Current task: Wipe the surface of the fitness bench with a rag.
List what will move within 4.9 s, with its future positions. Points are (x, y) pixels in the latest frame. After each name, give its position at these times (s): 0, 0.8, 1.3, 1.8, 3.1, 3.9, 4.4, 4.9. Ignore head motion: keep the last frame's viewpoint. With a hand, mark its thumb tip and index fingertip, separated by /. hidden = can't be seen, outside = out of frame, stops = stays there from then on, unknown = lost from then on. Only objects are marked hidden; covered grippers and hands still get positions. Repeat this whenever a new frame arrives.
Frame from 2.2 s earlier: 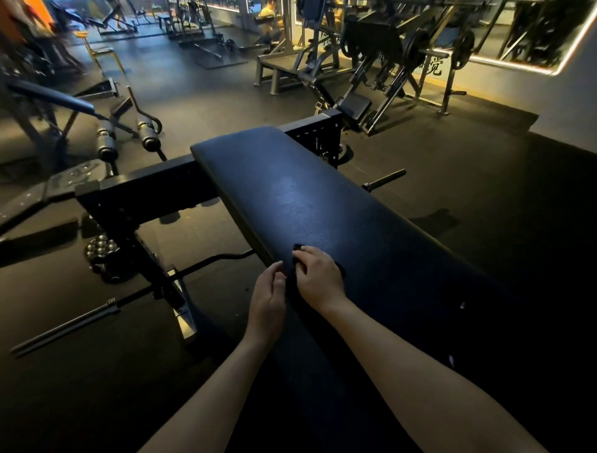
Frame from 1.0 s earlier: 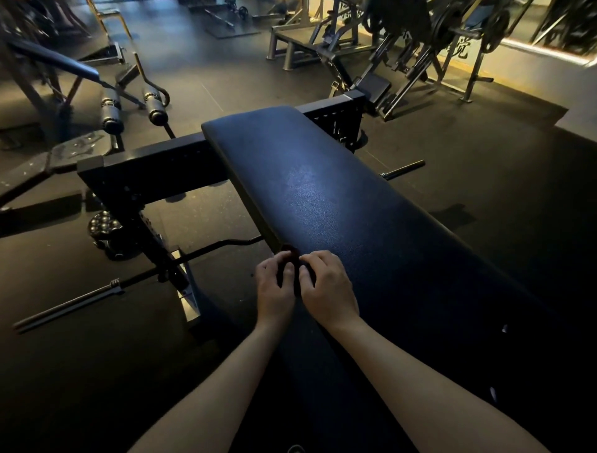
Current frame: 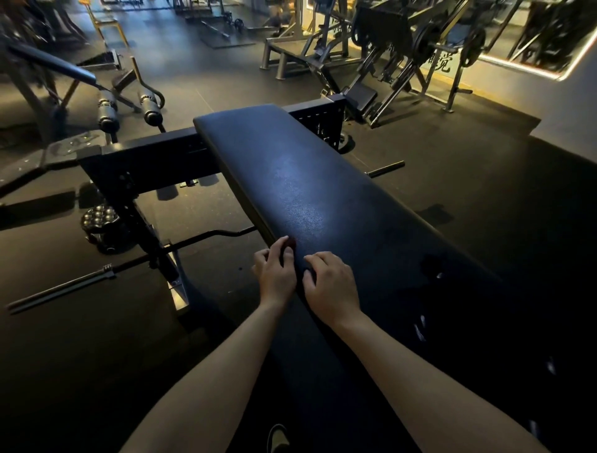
small dark red rag: (287, 247) (318, 298) (321, 293) (361, 361) (413, 341) (429, 283) (359, 291) (339, 312)
left hand: (289, 250)/(287, 240) (320, 302)/(319, 286) (321, 297)/(319, 281) (364, 364)/(366, 345) (397, 336)/(411, 323) (372, 311)/(368, 293) (346, 310)/(332, 288) (334, 326)/(327, 297)
right hand: (307, 272)/(307, 260) (351, 329)/(346, 314) (355, 336)/(350, 324) (382, 370)/(378, 355) (408, 348)/(413, 312) (425, 296)/(426, 276) (369, 299)/(360, 279) (347, 316)/(334, 298)

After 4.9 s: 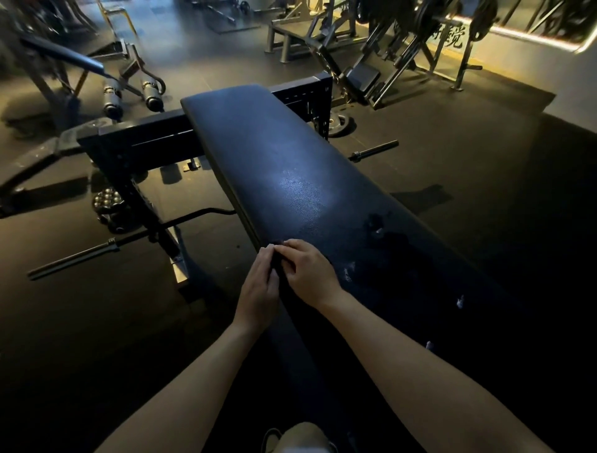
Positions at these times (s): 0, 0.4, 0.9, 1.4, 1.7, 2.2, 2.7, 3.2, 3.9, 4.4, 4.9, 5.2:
small dark red rag: (278, 257) (282, 257) (300, 246) (322, 213) (341, 210) (369, 216) (392, 223) (393, 216) (363, 226) (363, 221) (344, 203) (385, 187)
left hand: (273, 268)/(272, 246) (272, 261)/(272, 244) (289, 251)/(293, 237) (302, 230)/(299, 220) (309, 233)/(308, 221) (323, 240)/(321, 227) (346, 233)/(346, 220) (343, 231)/(343, 221) (344, 230)/(343, 221) (343, 229)/(341, 219) (337, 213)/(337, 202) (355, 202)/(352, 194)
right hand: (283, 260)/(275, 246) (287, 264)/(283, 248) (303, 258)/(297, 236) (320, 224)/(317, 212) (340, 223)/(337, 211) (364, 228)/(365, 217) (391, 226)/(392, 216) (382, 224)/(390, 212) (358, 241)/(356, 225) (358, 232)/(359, 217) (345, 216)/(340, 203) (387, 192)/(388, 181)

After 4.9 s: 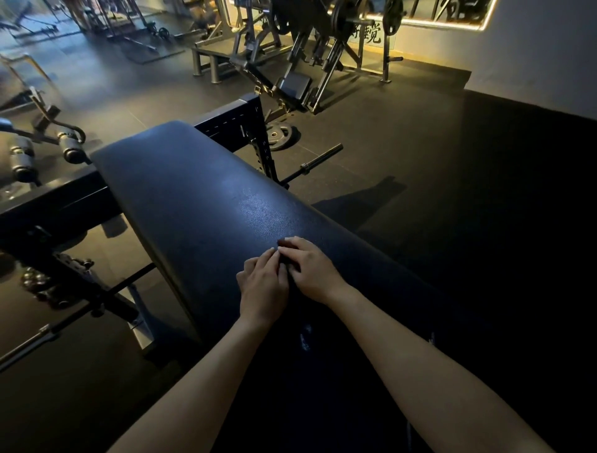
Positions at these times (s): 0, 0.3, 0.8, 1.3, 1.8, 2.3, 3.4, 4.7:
small dark red rag: (286, 248) (328, 217) (337, 221) (356, 235) (350, 261) (352, 280) (319, 295) (324, 306)
left hand: (281, 262)/(279, 247) (298, 244)/(294, 233) (302, 244)/(301, 232) (305, 256)/(306, 245) (290, 305)/(292, 283) (279, 333)/(281, 311) (258, 359)/(262, 333) (256, 395)/(248, 363)
right hand: (289, 264)/(282, 249) (330, 223)/(330, 209) (332, 226)/(336, 215) (348, 243)/(354, 228) (347, 277)/(349, 257) (349, 295)/(348, 272) (318, 320)/(313, 297) (322, 329)/(320, 308)

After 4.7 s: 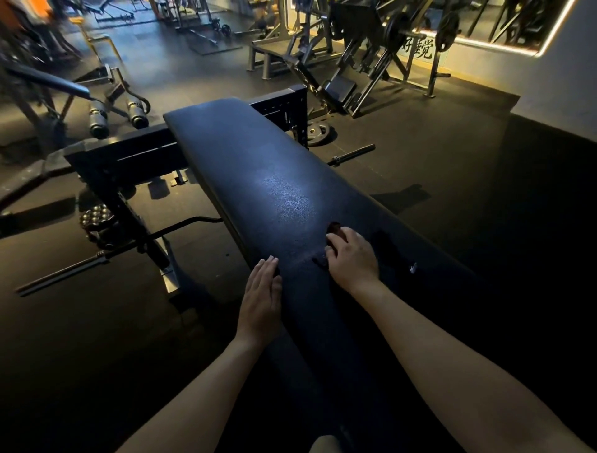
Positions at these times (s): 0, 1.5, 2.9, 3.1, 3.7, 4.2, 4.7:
small dark red rag: (335, 232) (227, 250) (256, 236) (281, 243) (270, 260) (271, 267) (267, 265)
left hand: (275, 277)/(273, 258) (230, 255)/(222, 236) (254, 243)/(252, 229) (282, 242)/(286, 236) (271, 262)/(273, 252) (272, 270)/(272, 258) (267, 269)/(261, 253)
right hand: (331, 246)/(331, 235) (267, 259)/(272, 248) (280, 263)/(279, 260) (286, 258)/(285, 254) (280, 271)/(280, 264) (283, 285)/(285, 276) (280, 296)/(289, 279)

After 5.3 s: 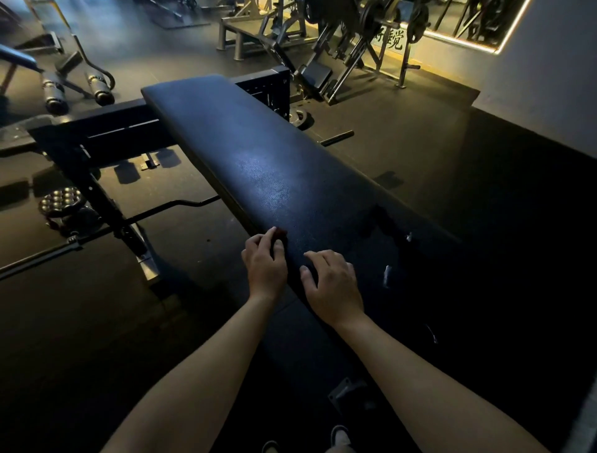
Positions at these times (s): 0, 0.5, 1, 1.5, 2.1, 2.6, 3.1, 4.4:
small dark red rag: (278, 237) (286, 251) (327, 258) (311, 238) (322, 228) (342, 214) (372, 203) (398, 194)
left hand: (278, 241)/(273, 228) (288, 254)/(282, 244) (313, 256)/(311, 244) (309, 269)/(301, 255) (321, 243)/(314, 234) (338, 229)/(331, 220) (342, 227)/(332, 221) (367, 212)/(360, 203)
right hand: (304, 267)/(308, 253) (315, 267)/(311, 258) (331, 261)/(324, 252) (313, 259)/(302, 247) (324, 243)/(314, 236) (345, 230)/(337, 224) (366, 216)/(360, 207) (398, 196)/(397, 188)

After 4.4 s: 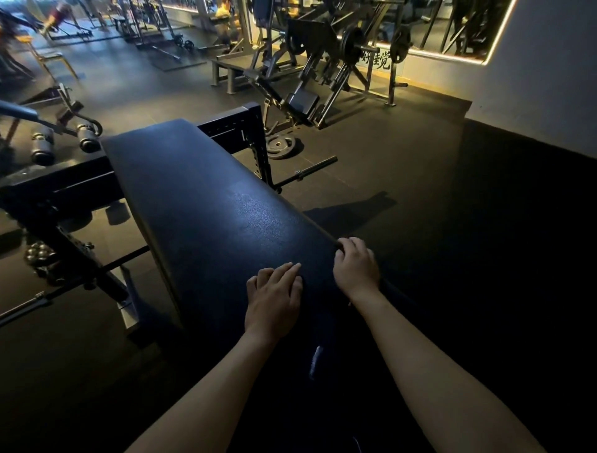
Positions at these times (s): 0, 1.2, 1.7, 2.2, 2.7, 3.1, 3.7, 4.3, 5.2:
small dark red rag: (342, 247) (294, 293) (281, 297) (261, 279) (241, 310) (169, 356) (193, 349) (219, 382) (210, 359)
left hand: (297, 277)/(296, 262) (270, 324)/(271, 307) (237, 348)/(235, 323) (219, 342)/(217, 316) (206, 372)/(199, 343) (181, 360)/(174, 333) (201, 368)/(212, 352) (225, 396)/(222, 373) (212, 368)/(201, 349)
right hand: (341, 250)/(342, 239) (290, 310)/(287, 297) (273, 320)/(269, 302) (249, 300)/(247, 282) (240, 332)/(238, 314) (175, 363)/(166, 342) (224, 359)/(225, 347) (242, 388)/(245, 369) (247, 407)/(248, 383)

